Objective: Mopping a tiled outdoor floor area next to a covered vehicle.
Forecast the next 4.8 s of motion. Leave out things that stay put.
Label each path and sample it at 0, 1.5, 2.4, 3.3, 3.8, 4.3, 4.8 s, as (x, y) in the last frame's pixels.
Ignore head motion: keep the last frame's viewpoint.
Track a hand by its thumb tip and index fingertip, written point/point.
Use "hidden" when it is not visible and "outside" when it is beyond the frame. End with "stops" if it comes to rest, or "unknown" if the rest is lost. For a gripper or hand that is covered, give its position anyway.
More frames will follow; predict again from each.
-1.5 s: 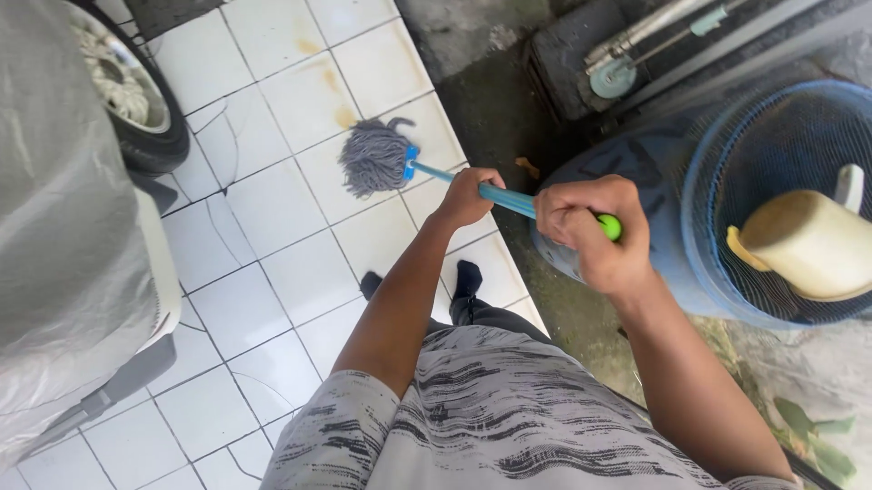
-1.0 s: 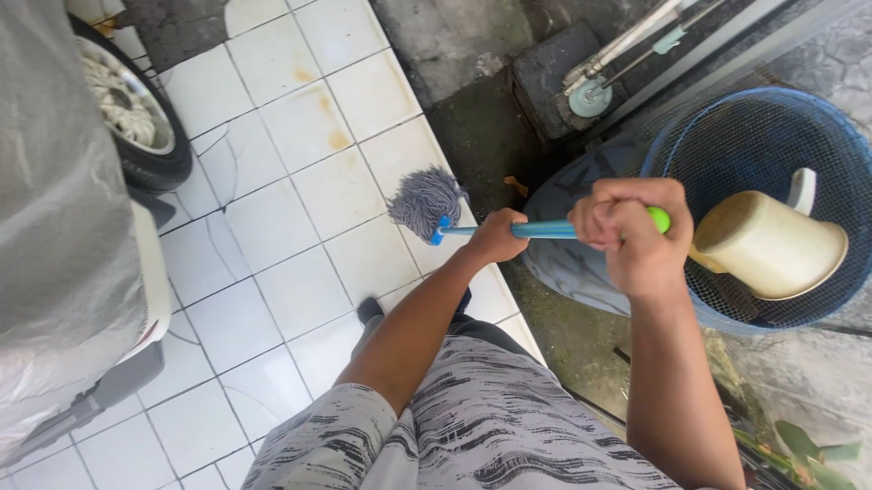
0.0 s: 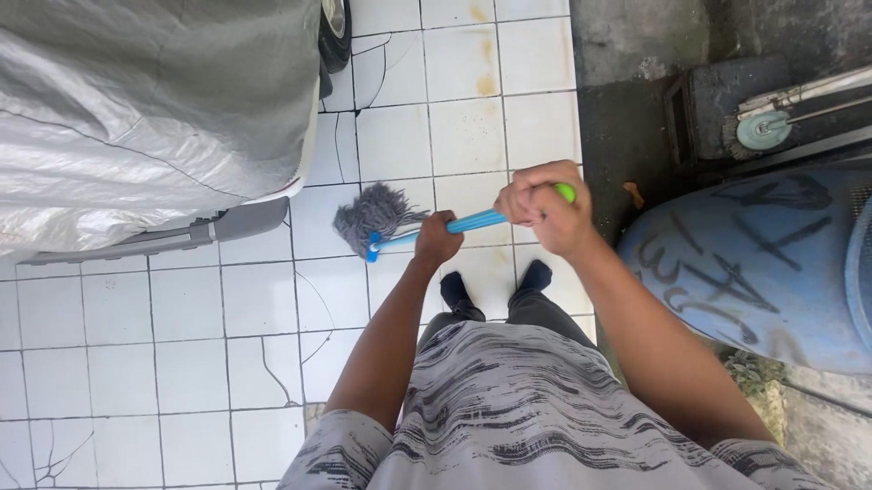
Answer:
string mop with blue handle: (413, 237) (783, 291) (517, 227) (317, 190) (360, 237) (524, 222) (664, 309)
left hand: (457, 230)/(456, 228) (773, 267)/(777, 269) (545, 227)/(548, 222) (382, 188)/(382, 184) (424, 220)/(425, 214) (566, 234)/(574, 233) (685, 313)/(682, 311)
right hand: (530, 198)/(546, 214) outside (702, 256)/(711, 260) (388, 158)/(401, 163) (435, 160)/(458, 185) (664, 246)/(671, 276) (834, 360)/(836, 398)

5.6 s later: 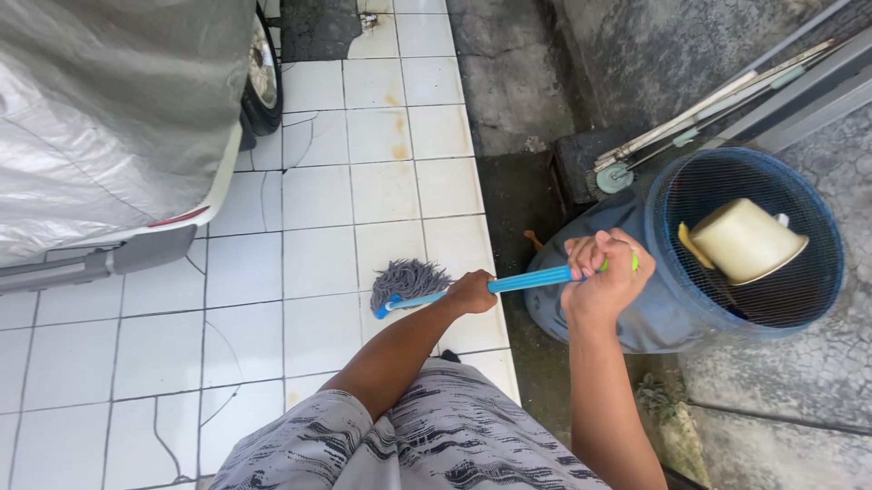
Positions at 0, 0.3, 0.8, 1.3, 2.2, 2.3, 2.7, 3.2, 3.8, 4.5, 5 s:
string mop with blue handle: (440, 297) (342, 317) (250, 366) (342, 387) (566, 470) (561, 474) (428, 436) (250, 430) (236, 441) (539, 485) outside
left hand: (494, 297)/(492, 285) (403, 305)/(403, 292) (326, 355)/(326, 348) (406, 378)/(412, 374) (617, 483)/(615, 485) (613, 487)/outside (490, 445)/(489, 446) (334, 401)/(338, 392) (326, 399)/(330, 399) (565, 485)/(568, 484) outside
right hand: (604, 236)/(602, 268) (440, 263)/(447, 288) (299, 388)/(317, 399) (428, 476)/(446, 489) outside outside outside (325, 488)/outside outside outside outside

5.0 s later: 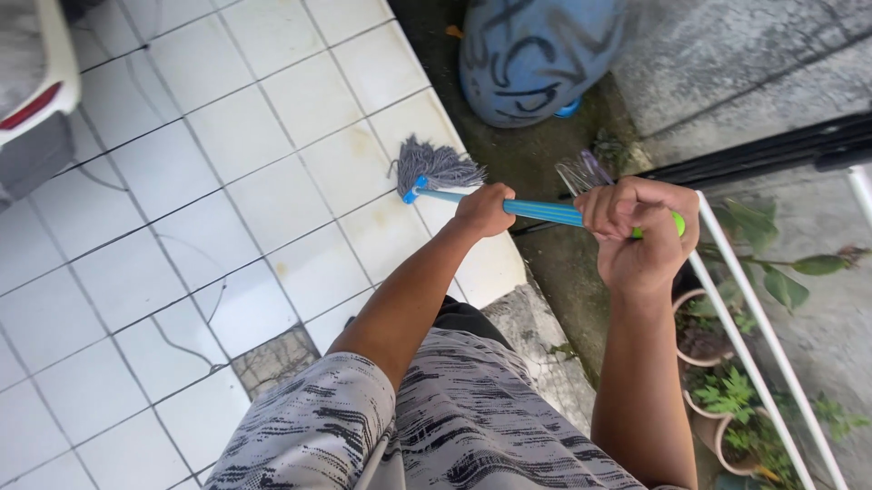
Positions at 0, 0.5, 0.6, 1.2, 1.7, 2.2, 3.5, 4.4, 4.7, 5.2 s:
string mop with blue handle: (454, 197) (217, 300) (178, 313) (27, 309) outside outside outside outside outside (159, 443)
left hand: (510, 210)/(513, 199) (306, 272)/(301, 269) (274, 282)/(262, 274) (153, 254)/(139, 260) (62, 191)/(69, 187) outside (154, 331)/(139, 328) (121, 429)/(118, 417) (101, 465)/(89, 467) (286, 388)/(284, 394)
right hand: (633, 213)/(627, 239) (289, 322)/(308, 325) (244, 325)/(264, 327) (35, 282)/(54, 287) outside outside outside outside outside outside

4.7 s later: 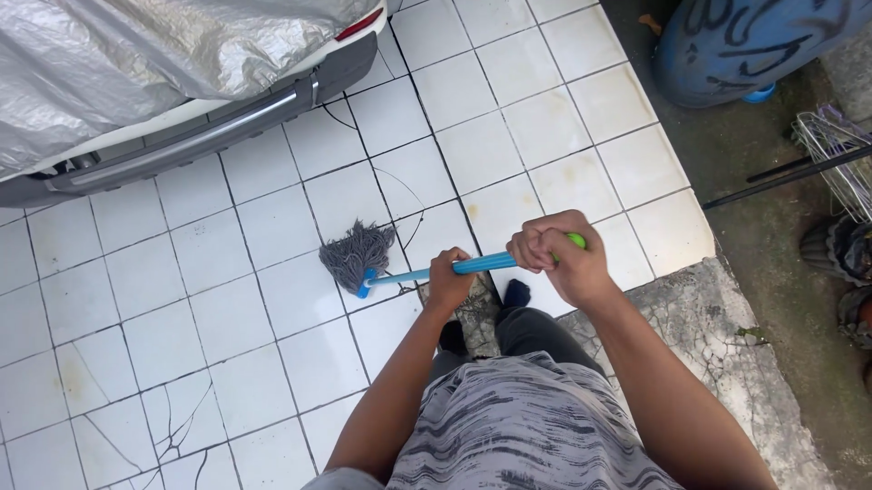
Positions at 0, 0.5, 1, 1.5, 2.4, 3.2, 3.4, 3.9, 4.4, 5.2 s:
string mop with blue handle: (424, 274) (631, 193) (722, 165) (744, 116) (785, 23) outside outside (820, 124) (791, 158) outside
left hand: (476, 265)/(468, 265) (678, 201)/(665, 212) (750, 181)/(736, 192) (732, 156)/(747, 148) (767, 88)/(766, 91) outside outside (784, 154)/(781, 154) (752, 185)/(753, 181) outside
right hand: (540, 248)/(558, 258) (841, 191)/(852, 208) outside outside outside outside outside outside outside outside

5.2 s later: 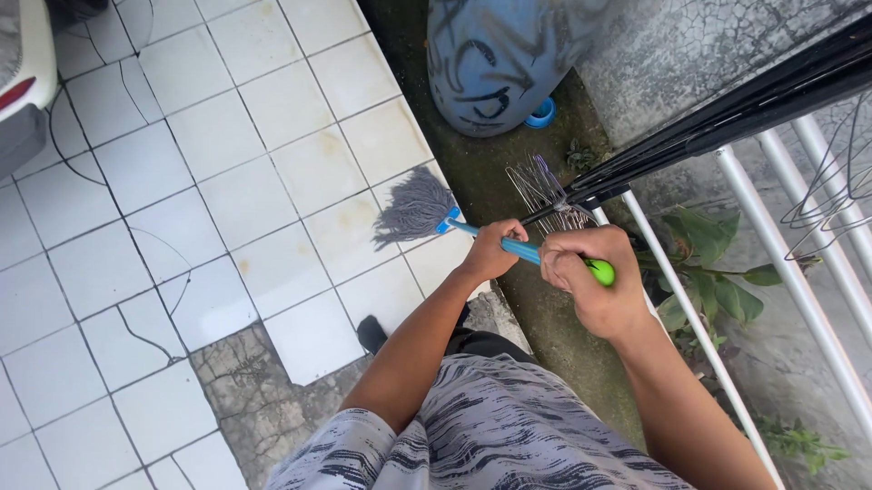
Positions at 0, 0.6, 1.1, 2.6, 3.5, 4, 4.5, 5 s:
string mop with blue handle: (473, 230) (413, 305) (255, 436) (566, 437) (497, 448) (281, 460) (128, 464) outside
left hand: (524, 245)/(522, 241) (474, 291)/(475, 285) (334, 377)/(337, 371) (600, 386)/(606, 388) (497, 398)/(496, 382) (355, 385)/(359, 380) (234, 391)/(233, 388) (104, 347)/(100, 344)
right hand: (555, 263)/(567, 283) (545, 315)/(546, 322) (294, 467)/(320, 480) outside outside outside outside outside

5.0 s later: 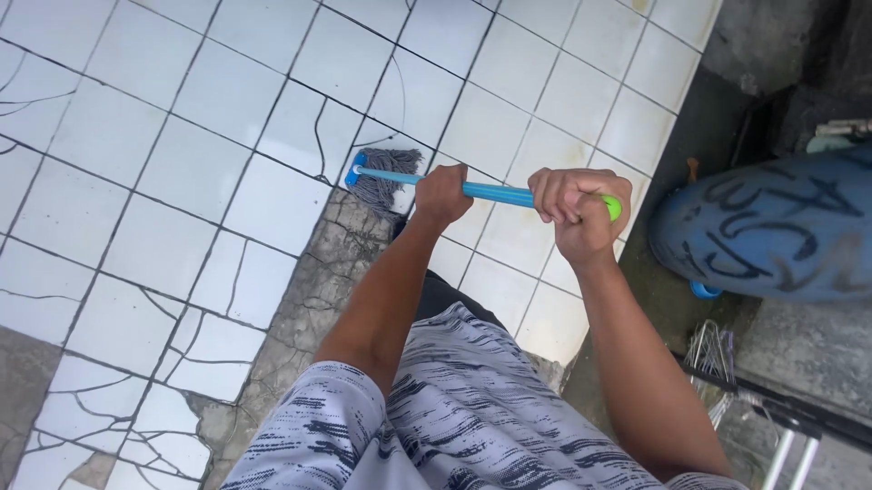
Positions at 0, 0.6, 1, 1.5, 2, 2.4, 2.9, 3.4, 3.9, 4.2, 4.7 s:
string mop with blue handle: (413, 180) (201, 40) outside (210, 33) outside outside outside outside outside outside outside
left hand: (461, 192)/(460, 187) (284, 98)/(282, 91) (227, 73)/(228, 71) (309, 134)/(303, 134) (289, 110)/(286, 102) outside outside outside (388, 91)/(393, 89) (324, 32)/(331, 31) outside
right hand: (572, 199)/(577, 216) (287, 25)/(300, 41) outside (104, 42)/(100, 69) outside/(62, 14) outside outside outside outside outside outside

